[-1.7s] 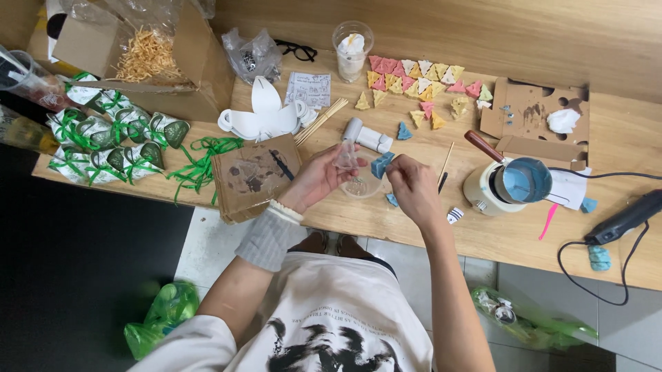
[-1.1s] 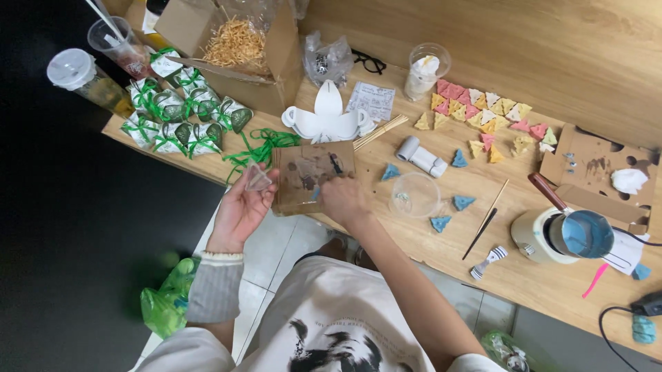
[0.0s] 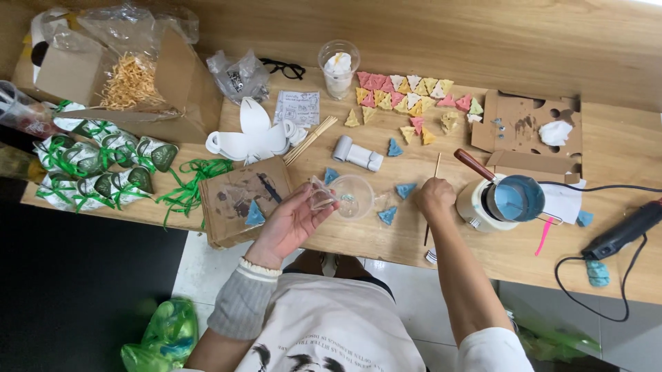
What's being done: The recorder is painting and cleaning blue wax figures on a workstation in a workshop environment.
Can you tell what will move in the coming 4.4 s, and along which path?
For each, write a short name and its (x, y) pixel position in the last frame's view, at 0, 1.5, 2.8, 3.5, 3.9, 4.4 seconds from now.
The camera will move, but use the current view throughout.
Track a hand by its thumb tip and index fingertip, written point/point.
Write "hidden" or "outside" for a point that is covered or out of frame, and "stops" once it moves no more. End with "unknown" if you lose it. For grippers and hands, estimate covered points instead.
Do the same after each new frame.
clear triangular mold: (322, 195) (341, 198) hidden hidden hidden hidden
wooden skewer: (435, 174) (411, 194) (390, 240) (384, 238) stops
left hand: (305, 189)/(318, 188) (335, 183)/(347, 186) (358, 209)/(345, 203) (355, 206)/(347, 202) (354, 205)/(349, 201) (359, 203)/(350, 198)
right hand: (426, 193)/(432, 190) (364, 193)/(363, 195) (361, 209)/(362, 220) (362, 205)/(366, 218) (362, 203)/(365, 216) (363, 201)/(365, 212)

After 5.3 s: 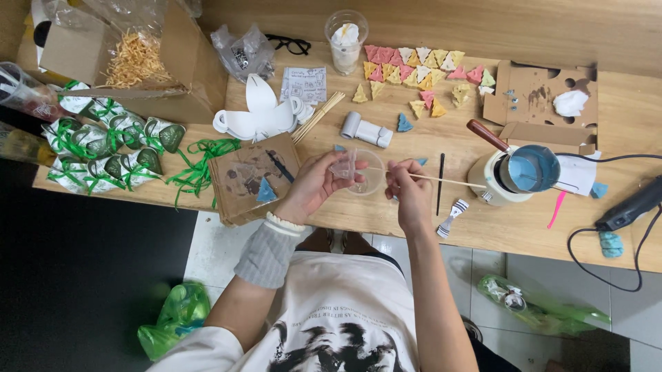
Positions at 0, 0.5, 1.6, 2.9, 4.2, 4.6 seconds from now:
wooden skewer: (437, 180) (429, 173) (422, 191) (422, 184) (416, 190) (421, 194)
left hand: (337, 151)/(353, 154) (350, 157)/(356, 160) (353, 154)/(361, 160) (348, 150)/(367, 148) (352, 157)/(368, 152) (349, 151)/(368, 151)
right hand: (388, 162)/(389, 174) (373, 164)/(377, 169) (379, 166)/(386, 173) (385, 166)/(391, 167) (380, 169)/(388, 175) (388, 171)/(394, 174)

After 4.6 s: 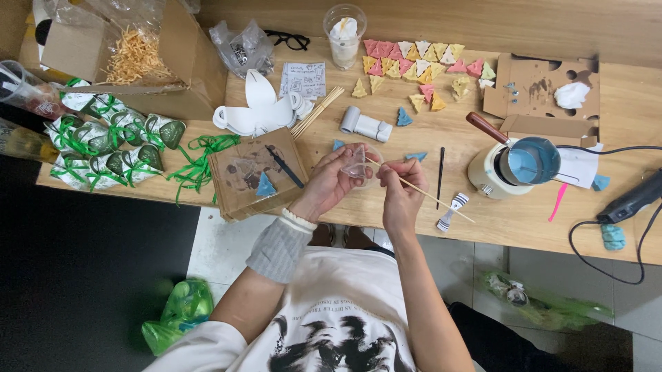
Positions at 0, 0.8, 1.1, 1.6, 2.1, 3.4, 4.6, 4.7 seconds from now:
clear triangular mold: (355, 163) (349, 157) (346, 156) (351, 160) (356, 164) hidden (422, 130) (422, 130)
wooden skewer: (420, 190) (431, 173) (443, 178) (409, 177) (374, 175) (439, 135) (437, 143) (437, 143)
left hand: (348, 148)/(366, 148) (345, 142)/(356, 142) (349, 151)/(351, 144) (368, 173)/(360, 131) (365, 172)/(350, 130) (310, 172)/(315, 172) (345, 174)/(351, 124) (287, 139)/(290, 111)
right hand: (386, 167)/(392, 171) (392, 168)/(395, 170) (414, 166)/(407, 165) (416, 189)/(411, 194) (393, 205)/(397, 200) (415, 146)/(428, 129) (389, 173)/(328, 171) (404, 270)/(320, 262)

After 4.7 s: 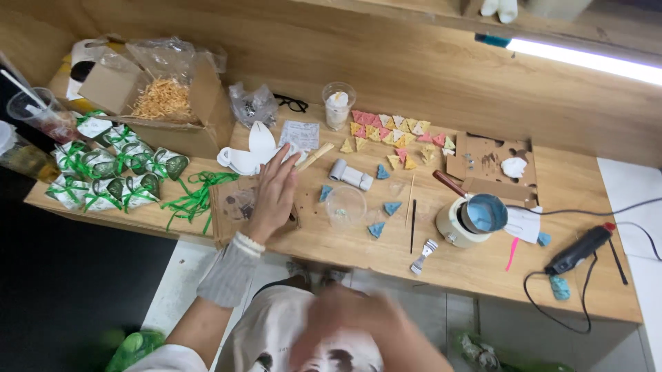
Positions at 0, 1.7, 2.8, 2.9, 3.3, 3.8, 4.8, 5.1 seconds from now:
blue triangular wax figure: hidden (234, 227) (336, 206) (336, 205) (338, 200) (338, 194) stops
black-and-white striped scraper tool: (423, 256) (423, 256) (426, 253) (414, 246) (351, 195) (351, 193) (350, 204) (352, 197)
left hand: (297, 172)/(301, 153) (246, 237)/(226, 225) (327, 194)/(337, 197) (331, 193)/(342, 192) (337, 185)/(347, 186) (337, 180)/(346, 181) stops
right hand: (396, 249)/(329, 250) (427, 303)/(419, 289) (424, 249)/(426, 248) (418, 230)/(417, 227) (354, 187)/(355, 188) (356, 185)/(355, 187) (356, 195)/(355, 198) (357, 187)/(357, 190)

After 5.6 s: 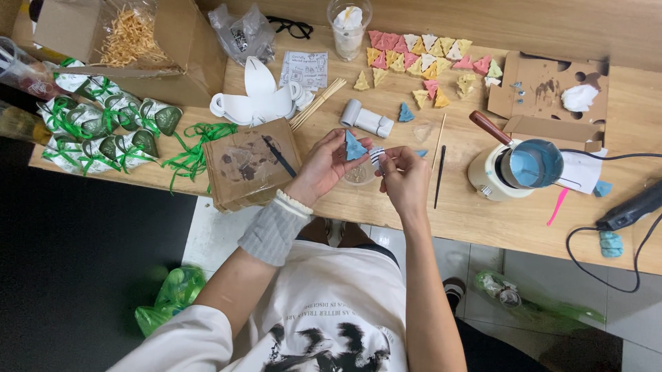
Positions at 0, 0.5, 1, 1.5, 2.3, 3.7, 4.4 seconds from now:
blue triangular wax figure: (354, 148) (356, 157) (357, 162) (354, 157) (352, 156) (359, 164) (355, 159)
black-and-white striped scraper tool: (379, 159) (371, 169) (366, 165) (371, 168) (361, 163) stops
left hand: (341, 133)/(353, 135) (352, 143)/(364, 141) (356, 145)/(368, 146) (351, 143)/(362, 142) (351, 141)/(363, 139) (357, 151)/(366, 151) (352, 144)/(365, 144)
right hand: (383, 156)/(382, 157) (366, 176)/(374, 161) (365, 177)/(370, 171) (370, 180)/(375, 170) (357, 174)/(358, 165) (367, 172)/(368, 164) (368, 181)/(364, 172)

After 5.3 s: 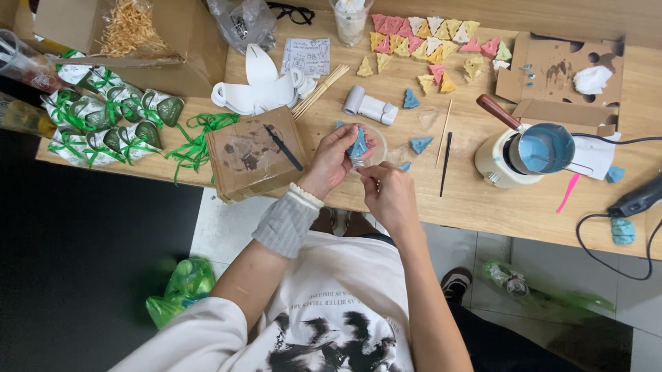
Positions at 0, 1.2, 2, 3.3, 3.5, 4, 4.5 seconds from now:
black-and-white striped scraper tool: (359, 163) (370, 149) (361, 156) (383, 168) (383, 170) (386, 175) (398, 180)
left hand: (354, 129)/(364, 129) (357, 127)/(361, 129) (351, 121)/(354, 123) (363, 131)/(363, 131) (368, 134)/(366, 133) (375, 135)/(372, 135) (374, 134)/(371, 136)
right hand: (367, 176)/(362, 168) (374, 162)/(371, 154) (366, 164)/(363, 158) (405, 179)/(385, 171) (407, 182)/(388, 175) (414, 185)/(390, 177) (407, 184)/(399, 190)

